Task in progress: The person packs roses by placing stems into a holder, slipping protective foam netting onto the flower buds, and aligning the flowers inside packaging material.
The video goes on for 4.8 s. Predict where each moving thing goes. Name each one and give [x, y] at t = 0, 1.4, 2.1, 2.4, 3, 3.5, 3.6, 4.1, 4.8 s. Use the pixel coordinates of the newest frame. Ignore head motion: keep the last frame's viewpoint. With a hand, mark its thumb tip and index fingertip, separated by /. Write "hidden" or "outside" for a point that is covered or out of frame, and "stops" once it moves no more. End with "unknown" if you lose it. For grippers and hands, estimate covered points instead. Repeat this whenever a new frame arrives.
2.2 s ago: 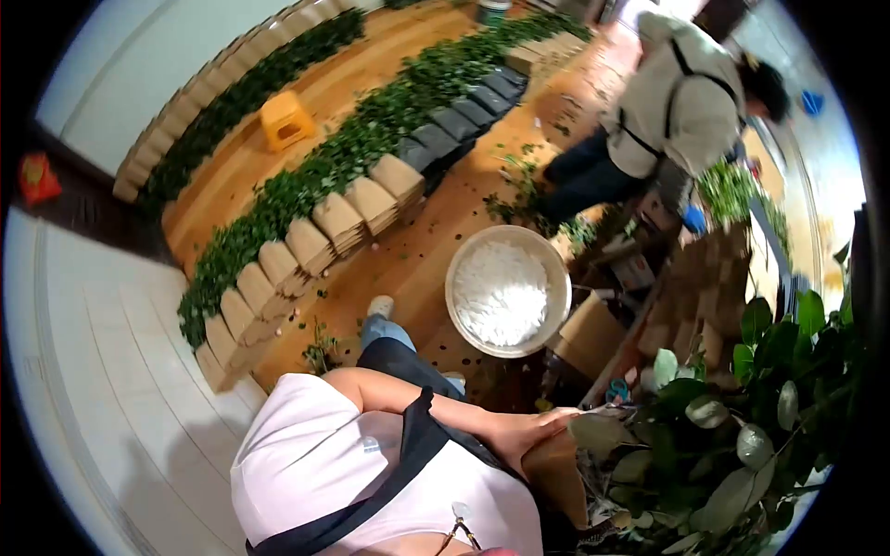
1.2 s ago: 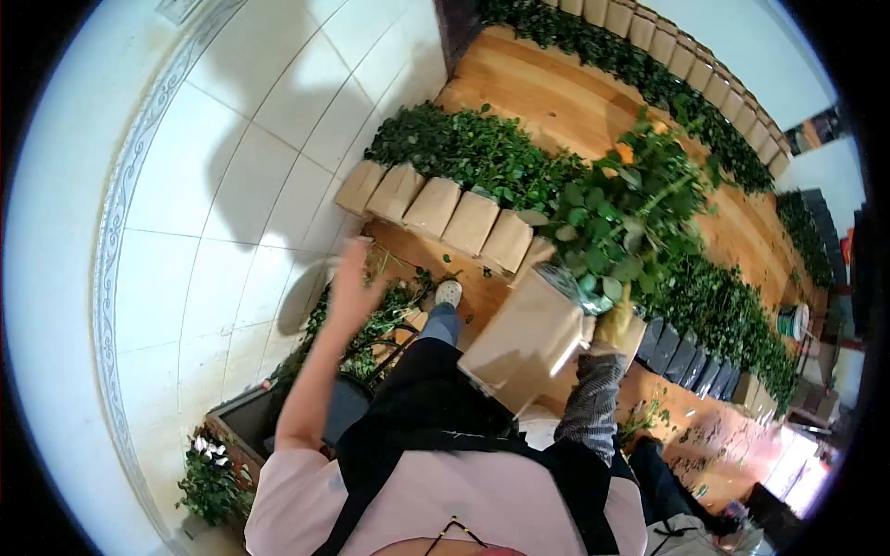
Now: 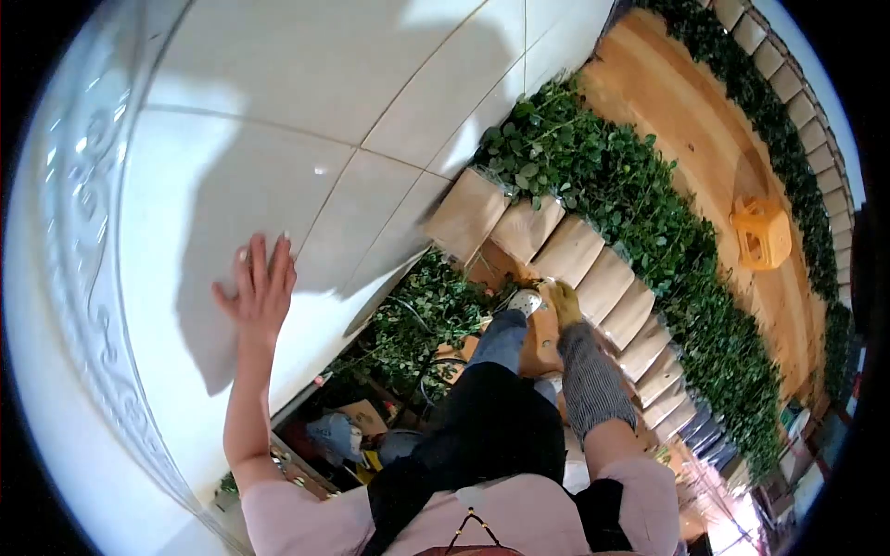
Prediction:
left hand: [284, 256]/[279, 231] outside outside outside outside outside outside outside outside
right hand: [553, 285]/[552, 281] [450, 493]/[446, 485] [409, 528]/[407, 524] [401, 537]/[397, 533] [389, 544]/[382, 540] outside outside outside outside

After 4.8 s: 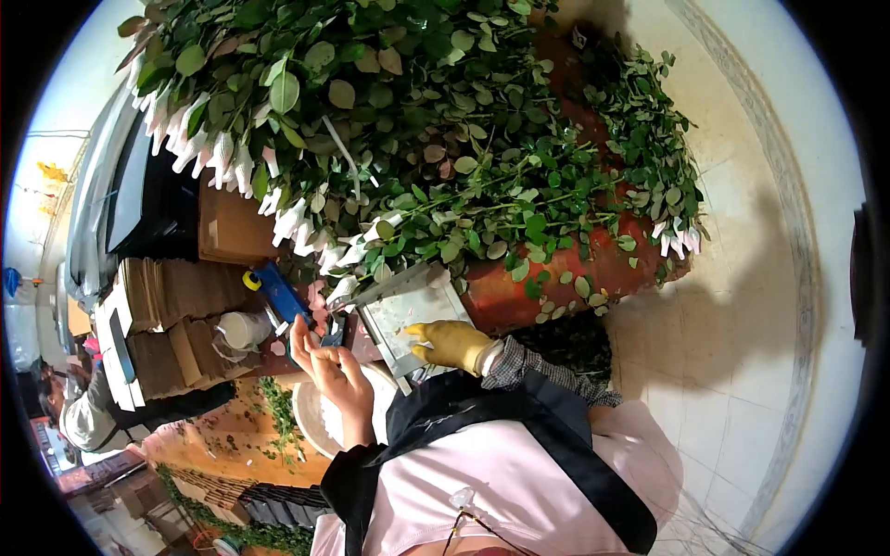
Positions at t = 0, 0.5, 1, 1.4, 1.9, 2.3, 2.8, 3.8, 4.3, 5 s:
left hand: [333, 349]/[338, 358] [285, 345]/[290, 354] [292, 359]/[296, 368] [283, 418]/[289, 424] [331, 414]/[337, 409] [341, 416]/[339, 408] [359, 402]/[337, 373] [319, 381]/[317, 391] [313, 382]/[315, 400] [317, 371]/[318, 385]

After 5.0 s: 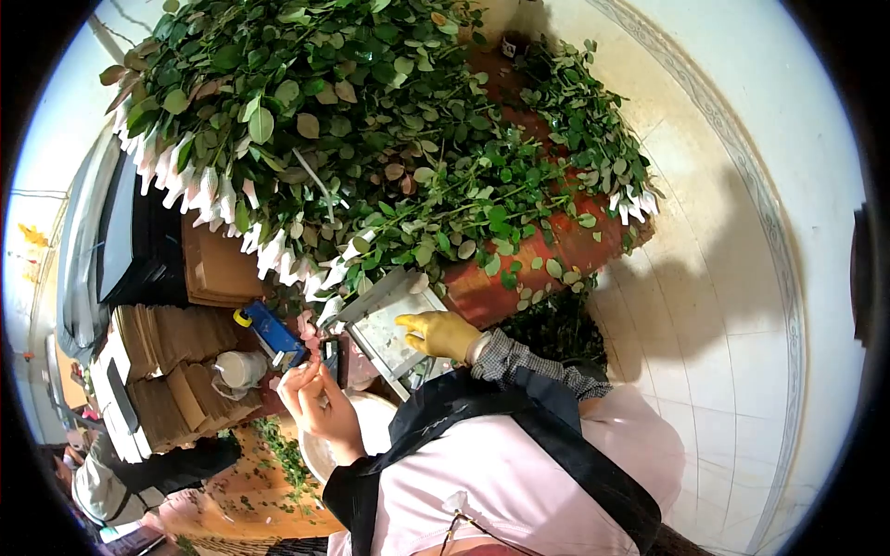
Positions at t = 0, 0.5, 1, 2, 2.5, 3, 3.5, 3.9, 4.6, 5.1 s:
clear plastic sheet: hidden hidden hidden hidden hidden hidden hidden hidden [81, 352] [98, 282]
large brown cardboard piece: hidden hidden hidden hidden [298, 435] [289, 434] [285, 431] stops
left hand: [319, 365]/[323, 378] [322, 362]/[325, 372] [309, 405]/[309, 415] [317, 399]/[315, 412] [302, 446]/[304, 450] [300, 450]/[304, 449] [326, 426]/[330, 443] [70, 348]/[65, 343] [89, 345]/[80, 338] [175, 329]/[169, 310]
right hand: [408, 339]/[399, 318] [406, 339]/[397, 319] [406, 337]/[391, 317] [394, 325]/[381, 303] [406, 327]/[396, 305] [408, 330]/[399, 308] [412, 330]/[401, 309] [401, 330]/[390, 310] [407, 326]/[395, 308] [156, 353]/[128, 258]

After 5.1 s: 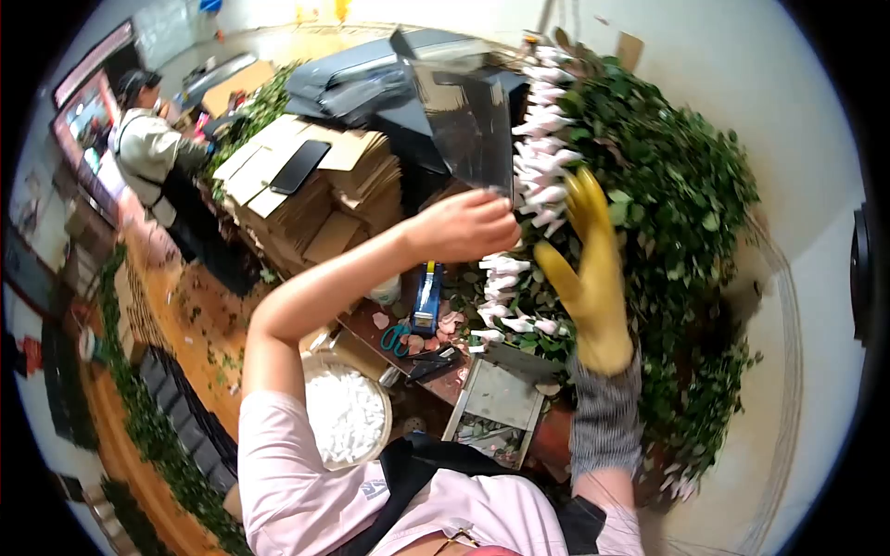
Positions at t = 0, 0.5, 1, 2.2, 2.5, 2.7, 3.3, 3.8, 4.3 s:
black corrugated wrapping sheet: hidden [502, 248] [475, 264] [515, 359] [521, 399] [527, 382] [502, 392] [509, 394] [513, 398]
clear plastic sheet: [466, 125] [608, 231] hidden hidden [582, 377] [579, 382] [587, 371] stops
small brown cardboard insert: hidden hidden hidden hidden hidden hidden hidden [334, 261] [477, 393]
left hand: [492, 232]/[517, 224] [352, 146]/[354, 119] [472, 191]/[504, 158] [494, 408]/[508, 380] [495, 418]/[507, 383] [497, 416]/[512, 381] [374, 286]/[359, 276] [336, 263]/[307, 245] [462, 389]/[464, 395]
right hand: [547, 246]/[579, 188] [588, 350]/[571, 332] [623, 372]/[618, 352] [514, 348]/[519, 330] [511, 380]/[508, 353] [503, 440]/[503, 417] [511, 422]/[512, 378] [512, 419]/[513, 378] [518, 408]/[512, 388]

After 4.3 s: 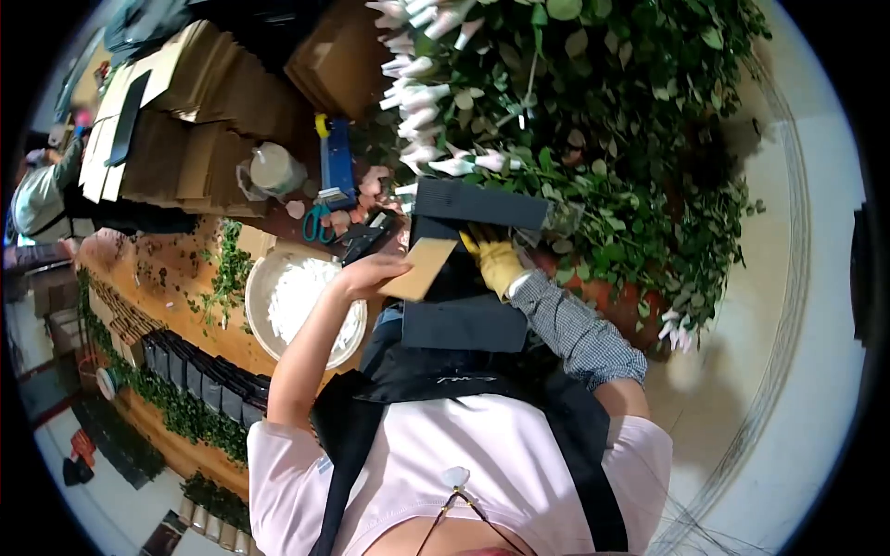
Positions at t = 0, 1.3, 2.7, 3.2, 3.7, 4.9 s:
small brown cardboard insert: [420, 268] [444, 243] stops
pair of roses with netted buds: hidden hidden [673, 247] [688, 285] [674, 280] [645, 294]
left hand: [403, 266]/[409, 270] [484, 497]/[555, 472] [501, 318]/[505, 285] [670, 321]/[657, 323] [669, 311]/[660, 307] [668, 344]/[669, 359]
right hand: [481, 264]/[470, 241] [511, 297]/[517, 267] [693, 277]/[702, 281] [726, 301]/[720, 290] [728, 295]/[720, 285] [694, 282]/[692, 276]

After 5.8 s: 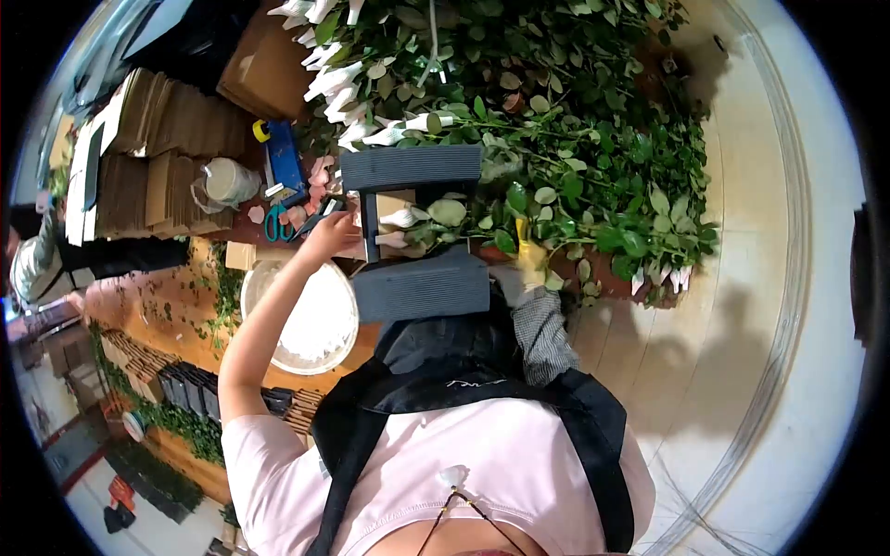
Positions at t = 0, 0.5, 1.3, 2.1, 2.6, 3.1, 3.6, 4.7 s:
single rose with netted bud: hidden hidden [714, 201] [500, 234] [494, 223] [510, 218] [484, 216] [514, 226]
left hand: [363, 224]/[367, 215] [390, 248]/[408, 230] [391, 251]/[410, 228] [397, 247]/[402, 226] [397, 248]/[405, 226] [398, 244]/[405, 222] [394, 246]/[398, 226] [396, 244]/[397, 216]
right hand: [513, 207]/[513, 196] [640, 254]/[646, 246] [717, 230]/[722, 223] [507, 228]/[487, 226] [507, 247]/[512, 243] [530, 238]/[525, 218] [508, 230]/[497, 211] [570, 145]/[578, 123]

